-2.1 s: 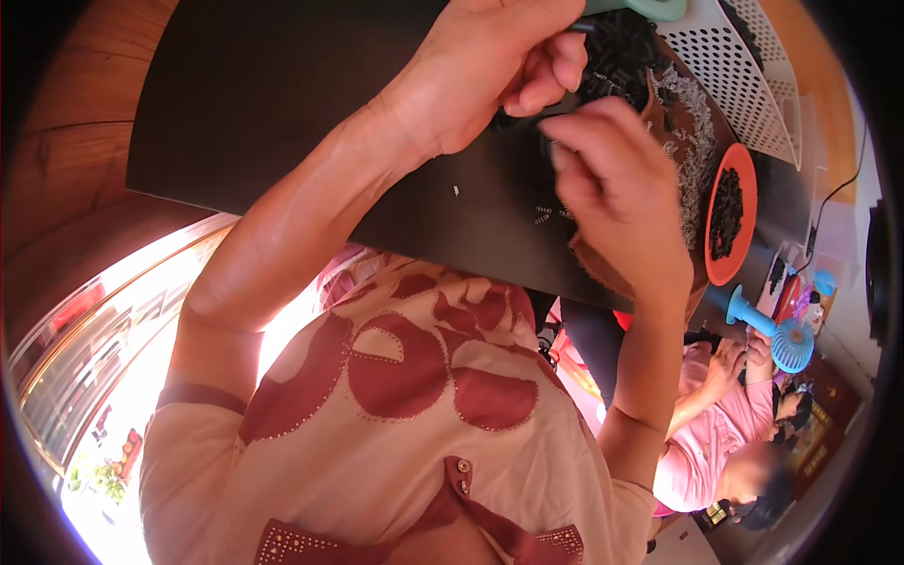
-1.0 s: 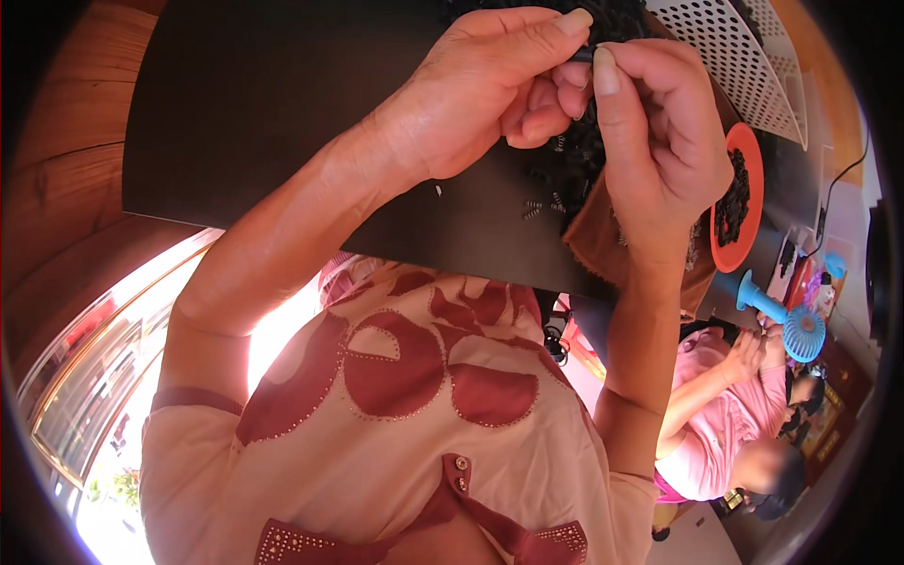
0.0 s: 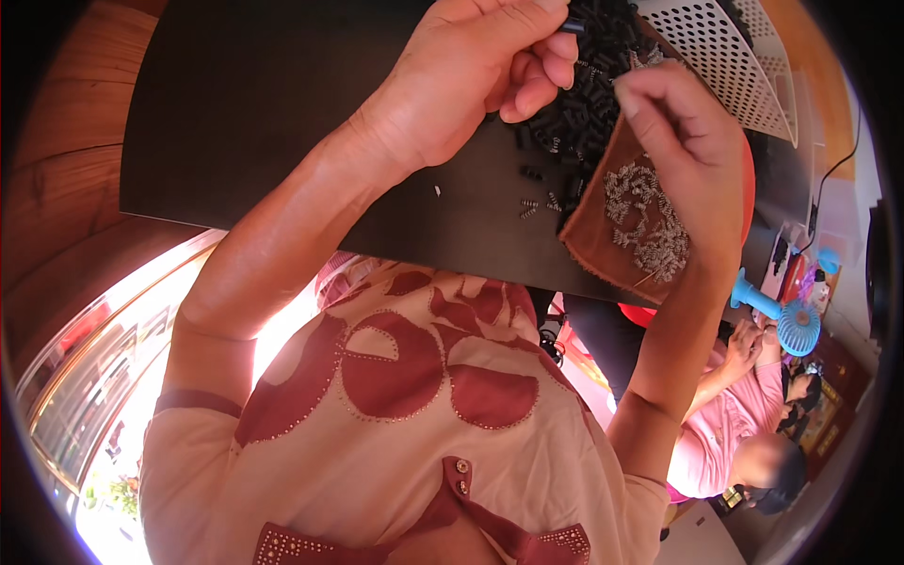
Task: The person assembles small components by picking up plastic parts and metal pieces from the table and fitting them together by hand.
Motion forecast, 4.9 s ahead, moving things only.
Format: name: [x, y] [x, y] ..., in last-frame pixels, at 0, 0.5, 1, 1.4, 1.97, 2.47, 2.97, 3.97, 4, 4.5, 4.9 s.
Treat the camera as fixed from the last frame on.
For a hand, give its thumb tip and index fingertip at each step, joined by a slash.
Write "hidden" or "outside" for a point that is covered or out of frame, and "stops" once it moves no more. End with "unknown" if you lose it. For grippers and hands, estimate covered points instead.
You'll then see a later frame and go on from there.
small black plastic plunger: [571, 25] [564, 31] [575, 51] [576, 61] [576, 58] [593, 90] [601, 103] [596, 115] [595, 114] [596, 113] [593, 123]
small black plastic sleeve: hidden hidden hidden [591, 110] [591, 92] hidden hidden [608, 126] [607, 125] [604, 125] [599, 135]
left hand: outside/[577, 51] outside/[554, 37] [556, 13]/[568, 58] [566, 24]/[563, 73] [562, 21]/[564, 68] [586, 53]/[594, 95] [594, 65]/[594, 105] [599, 78]/[585, 119] [597, 74]/[586, 117] [593, 60]/[579, 114] [599, 71]/[592, 121]
right hand: [632, 95]/[631, 90] [599, 114]/[600, 99] [593, 106]/[602, 92] [599, 114]/[603, 98] [597, 106]/[608, 96] [640, 110]/[642, 97] [632, 116]/[635, 112] [620, 123]/[618, 124] [622, 124]/[619, 124] [597, 133]/[609, 130] [587, 145]/[603, 146]

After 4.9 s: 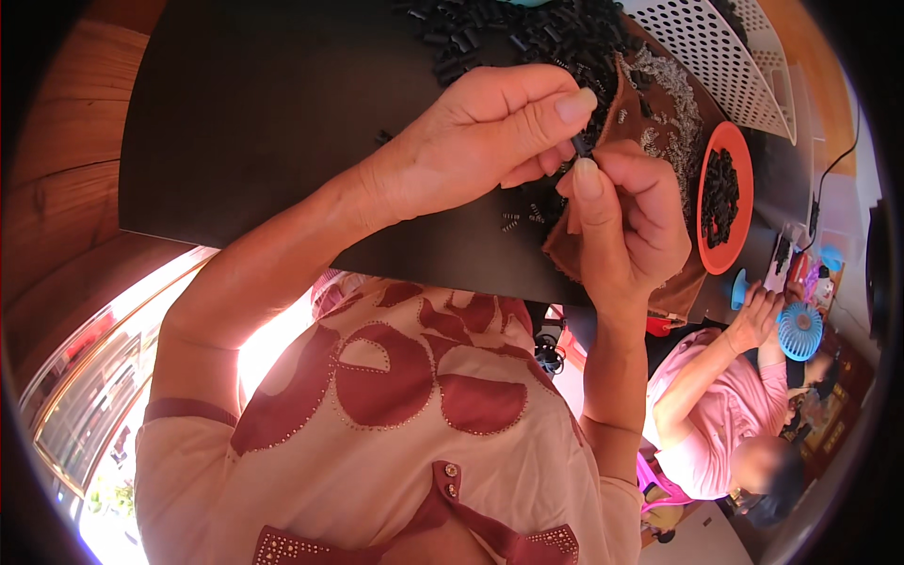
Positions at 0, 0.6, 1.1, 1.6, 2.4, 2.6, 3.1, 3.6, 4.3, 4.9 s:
small black plastic plunger: hidden hidden hidden hidden [553, 129] [570, 125] [558, 87] [540, 39] [540, 43] [540, 47]
small metal spring: hidden hidden hidden [511, 238] [511, 238] [511, 238] [511, 238] [511, 238] [511, 238] [536, 192]
left hand: [584, 91]/[578, 141] [602, 120]/[581, 168] [622, 168]/[574, 213] [522, 91]/[512, 183] outside/[479, 51] outside/[497, 64] [605, 120]/[578, 150] [521, 5]/[532, 58] [519, 14]/[529, 68] [518, 11]/[526, 62]
right hand: [573, 166]/[590, 166] [555, 181]/[595, 151] [559, 198]/[607, 206] [726, 218]/[737, 207] [560, 134]/[573, 122] [564, 137]/[583, 126] [587, 151]/[605, 135] [589, 181]/[591, 166] [551, 232]/[551, 224] [536, 259]/[535, 249]

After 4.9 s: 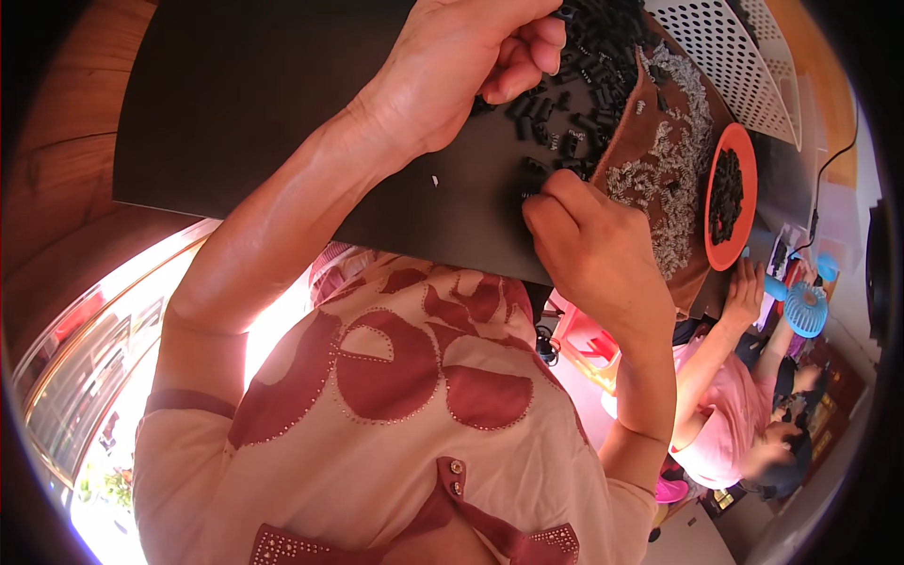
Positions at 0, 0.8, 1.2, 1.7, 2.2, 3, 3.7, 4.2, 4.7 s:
small black plastic plunger: [564, 13] [592, 61] [579, 45] [563, 27] [558, 24] [591, 79] [605, 92] [615, 102] [632, 135]
small metal spring: [555, 155] [605, 62] hidden hidden hidden hidden hidden hidden hidden
small black plastic sleeve: hidden hidden hidden hidden [571, 90] [637, 109] [630, 114] [625, 108] [644, 150]
left hand: outside/[551, 25] [576, 31]/[590, 85] [591, 34]/[594, 90] [553, 3]/[561, 40] outside/[545, 28] [591, 48]/[580, 93] [617, 63]/[610, 113] [621, 62]/[610, 115] [640, 90]/[626, 141]
right hand: [550, 230]/[551, 217] [610, 69]/[621, 55] [588, 83]/[601, 68] [608, 111]/[614, 107] [577, 104]/[590, 99] [633, 122]/[646, 105] [632, 128]/[650, 118] [625, 120]/[638, 109] [637, 161]/[654, 143]

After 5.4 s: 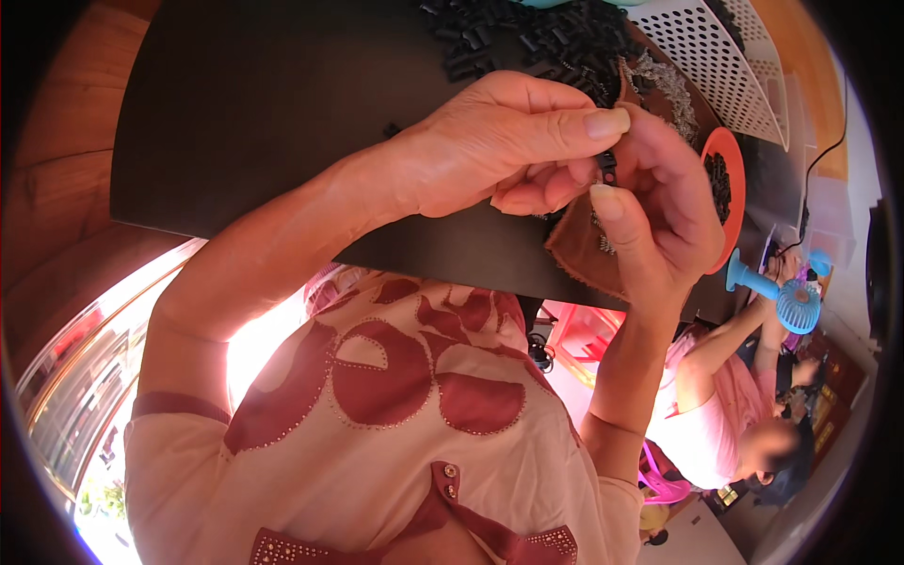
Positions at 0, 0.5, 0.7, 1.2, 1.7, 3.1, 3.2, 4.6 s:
small black plastic sleeve: [609, 175] [634, 185] [643, 188] [661, 196] [710, 177] hidden hidden hidden
left hand: [612, 109]/[594, 159] [627, 134]/[579, 188] [629, 132]/[582, 190] [601, 106]/[551, 185] [507, 2]/[517, 96] [574, 66]/[551, 113] [576, 66]/[548, 117] outside/[509, 31]
right hand: [590, 180]/[627, 134] [555, 185]/[611, 176] [553, 182]/[614, 182] [632, 205]/[666, 192] [714, 189]/[718, 177] [586, 111]/[593, 93] [587, 110]/[594, 92] [524, 227]/[536, 218]

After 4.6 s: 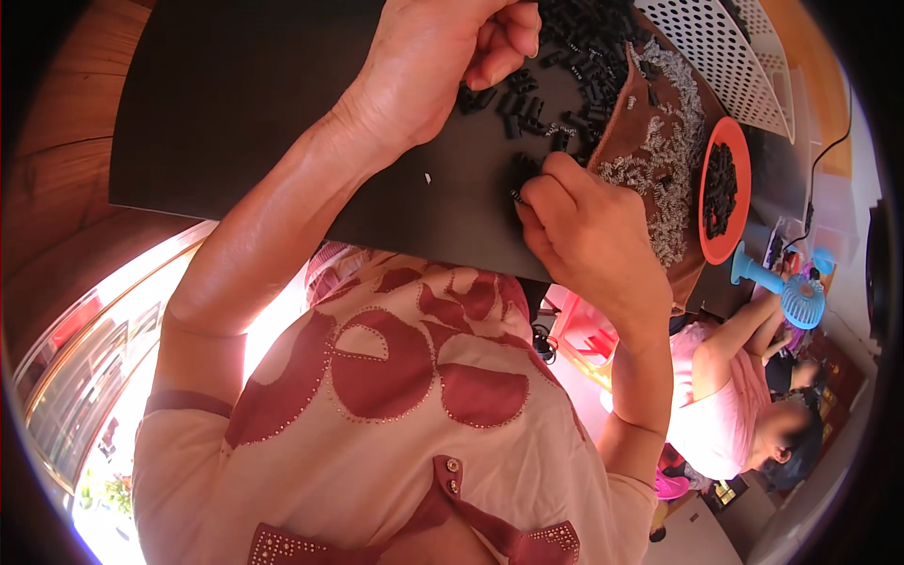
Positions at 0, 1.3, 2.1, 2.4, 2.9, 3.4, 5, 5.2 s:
small metal spring: [517, 198] [618, 113] hidden hidden hidden hidden hidden hidden
small black plastic sleeve: hidden hidden hidden hidden [546, 74] [551, 80] [622, 121] [619, 123]
left hand: outside/[523, 6] [598, 78]/[584, 113] outside outside outside outside [614, 77]/[606, 119] [617, 89]/[604, 123]
right hand: [535, 206]/[547, 196] [638, 127]/[632, 120] [611, 76]/[607, 65] [610, 85]/[604, 69] [560, 80]/[559, 67] [566, 91]/[563, 75] [629, 138]/[646, 130] [626, 139]/[639, 132]

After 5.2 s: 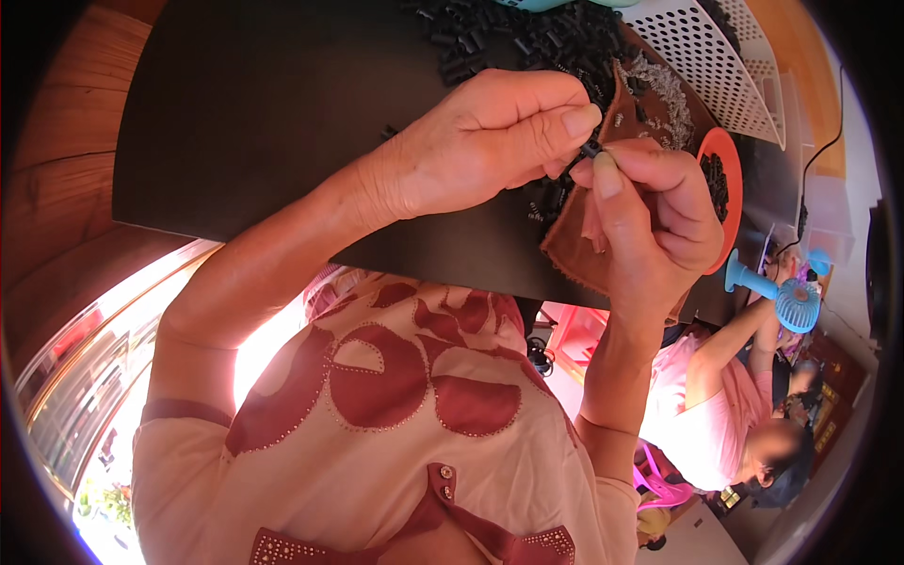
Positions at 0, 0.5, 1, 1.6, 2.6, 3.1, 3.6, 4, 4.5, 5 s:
small black plastic sleeve: [595, 151] [597, 147] [592, 169] [583, 171] [697, 185] [718, 190] hidden hidden hidden hidden
left hand: [592, 118]/[582, 149] [592, 103]/[571, 146] [590, 100]/[569, 154] [598, 108]/[566, 160] [609, 146]/[565, 195] [537, 33]/[518, 114] outside/[495, 64] outside/[473, 38] outside/[479, 40] outside/[479, 46]
right hand: [602, 166]/[615, 159] [595, 161]/[613, 151] [574, 176]/[594, 166] [572, 179]/[606, 141] [561, 182]/[592, 179] [714, 194]/[720, 190] [641, 112]/[640, 99] [570, 91]/[568, 77] [570, 86]/[572, 78] [561, 88]/[571, 78]

